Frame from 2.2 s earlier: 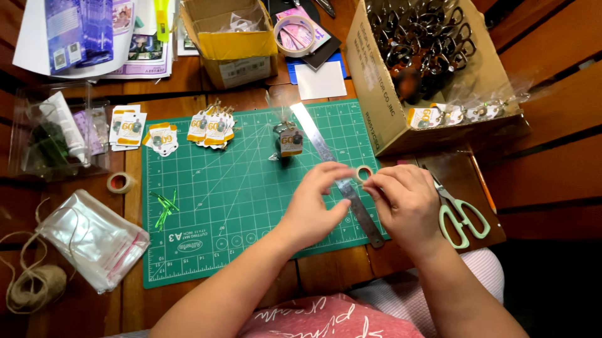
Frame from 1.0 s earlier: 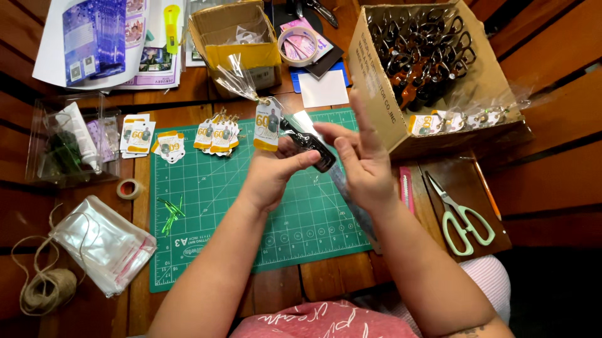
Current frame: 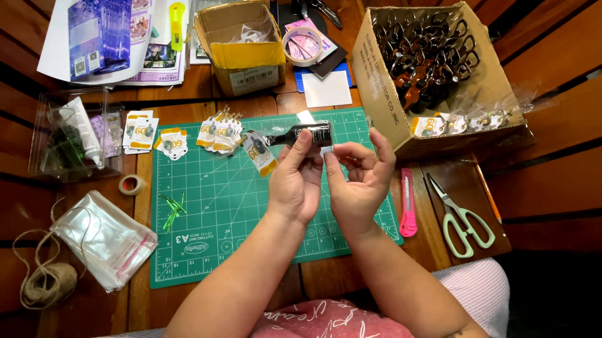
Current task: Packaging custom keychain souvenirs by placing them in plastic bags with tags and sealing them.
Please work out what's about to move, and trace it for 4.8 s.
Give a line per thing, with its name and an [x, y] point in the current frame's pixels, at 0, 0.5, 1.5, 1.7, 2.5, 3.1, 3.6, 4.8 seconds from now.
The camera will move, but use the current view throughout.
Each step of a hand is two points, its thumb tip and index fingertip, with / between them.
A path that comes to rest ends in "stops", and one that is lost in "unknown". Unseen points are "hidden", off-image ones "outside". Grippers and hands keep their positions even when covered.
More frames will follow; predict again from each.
bagged dark bottle-shaped souvenir with tag: [293, 137] [292, 140] [302, 143] [304, 144] [307, 150] [309, 144] [319, 147] [314, 151]
left hand: [307, 128]/[305, 145] [302, 131]/[303, 146] [305, 133]/[312, 144] [307, 134]/[316, 145] [306, 136]/[321, 147] [306, 138]/[336, 143] [326, 163]/[328, 129] [331, 159]/[323, 135]
right hand: [326, 155]/[376, 131] [329, 152]/[373, 127] [334, 148]/[376, 110] [330, 155]/[389, 97] [316, 162]/[356, 141] [317, 155]/[392, 119] [325, 158]/[395, 108] [361, 138]/[366, 137]

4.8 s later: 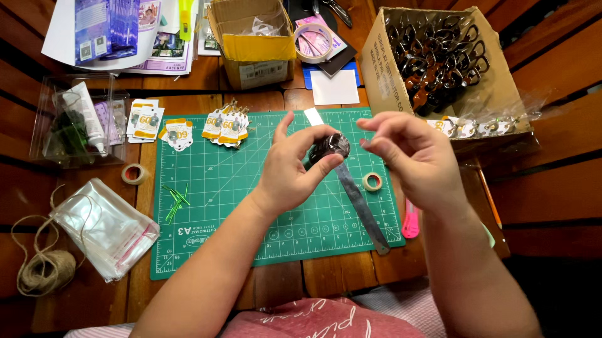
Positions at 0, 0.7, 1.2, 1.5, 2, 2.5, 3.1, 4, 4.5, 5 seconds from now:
bagged dark bottle-shaped souvenir with tag: [328, 148] [328, 148] [327, 146] [328, 145] [330, 144] [330, 144] [333, 147] [333, 145] [331, 143] [299, 145]
left hand: [343, 157]/[336, 133] [345, 156]/[337, 133] [344, 156]/[338, 132] [346, 155]/[338, 131] [348, 157]/[339, 129] [348, 158]/[339, 128] [351, 163]/[341, 132] [350, 160]/[340, 129] [344, 157]/[334, 129] [260, 106]/[265, 99]
right hand: [376, 138]/[380, 137] [354, 142]/[361, 143] [351, 140]/[357, 140] [348, 142]/[353, 136] [349, 139]/[352, 133] [346, 144]/[351, 136] [339, 154]/[356, 131] [342, 146]/[339, 111] [340, 137]/[336, 103] [364, 149]/[360, 126]

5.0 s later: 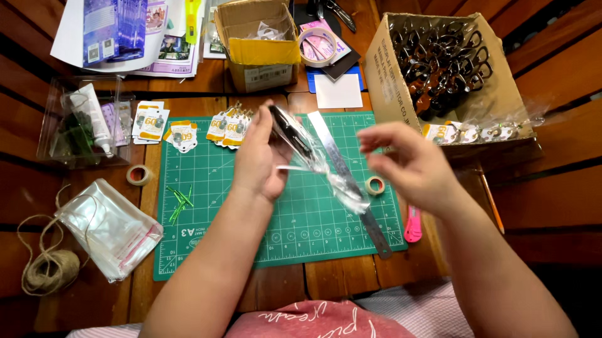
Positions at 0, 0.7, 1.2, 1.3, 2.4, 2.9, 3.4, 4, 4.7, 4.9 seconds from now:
bagged dark bottle-shaped souvenir with tag: [303, 148] [350, 180] [397, 189] [398, 186] [441, 121] [450, 114] [459, 95] [438, 117] [450, 117] [452, 117]
left hand: [265, 109]/[270, 102] [326, 162]/[346, 178] [369, 179]/[393, 202] [364, 180]/[389, 199] [422, 139]/[404, 151] [391, 143]/[379, 139] [341, 176]/[337, 172] [402, 139]/[403, 136] [432, 131]/[446, 108] [433, 130]/[450, 109]
right hand: [368, 152]/[364, 130] [369, 170]/[365, 156] [403, 184]/[412, 171] [409, 179]/[417, 169] [457, 107]/[466, 98] [473, 93]/[481, 87] [487, 70]/[501, 64] [457, 99]/[465, 92] [469, 106]/[472, 102] [472, 107]/[475, 101]

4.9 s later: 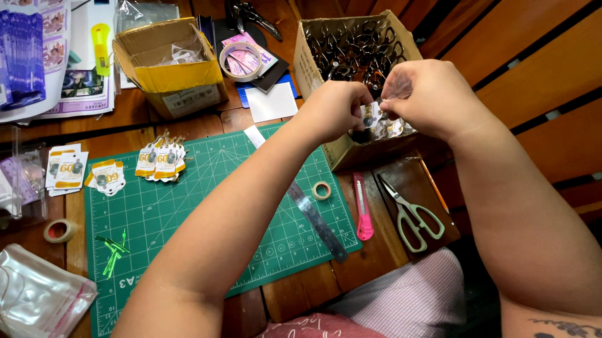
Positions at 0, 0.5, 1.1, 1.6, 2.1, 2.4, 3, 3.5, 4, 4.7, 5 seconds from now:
bagged dark bottle-shaped souvenir with tag: [371, 116] [362, 132] [358, 133] stops
clear plastic bag: hidden hidden hidden hidden hidden hidden hidden [25, 306] [28, 291] [25, 294] outside
left hand: [357, 131]/[368, 108] [360, 133]/[357, 120] [352, 116]/[352, 117] [340, 116]/[356, 130] [285, 173]/[296, 165] [224, 219]/[232, 216] [220, 226]/[227, 222] [47, 290]/[41, 279] [48, 284]/[42, 282] outside outside
right hand: [383, 105]/[384, 100] [376, 121]/[372, 120] [378, 120]/[370, 111] [394, 112]/[397, 87] [561, 150]/[581, 128] [467, 171]/[470, 176] [326, 186]/[318, 186] [306, 242]/[298, 245] [306, 251]/[298, 253] stops

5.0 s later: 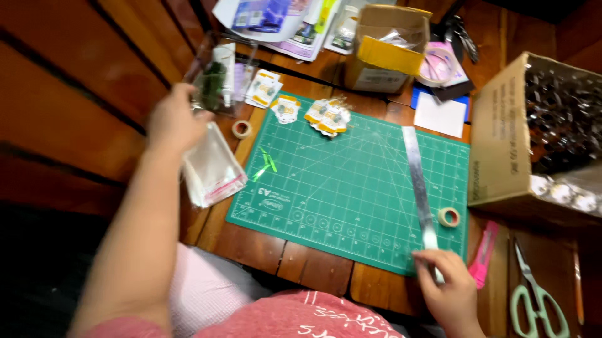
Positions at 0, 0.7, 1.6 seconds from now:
clear plastic bag: [200, 150] hidden [384, 206]
left hand: [213, 119]/[192, 91] outside [350, 206]/[352, 201]
right hand: [416, 263]/[410, 258] [425, 258]/[424, 254] [428, 269]/[442, 240]

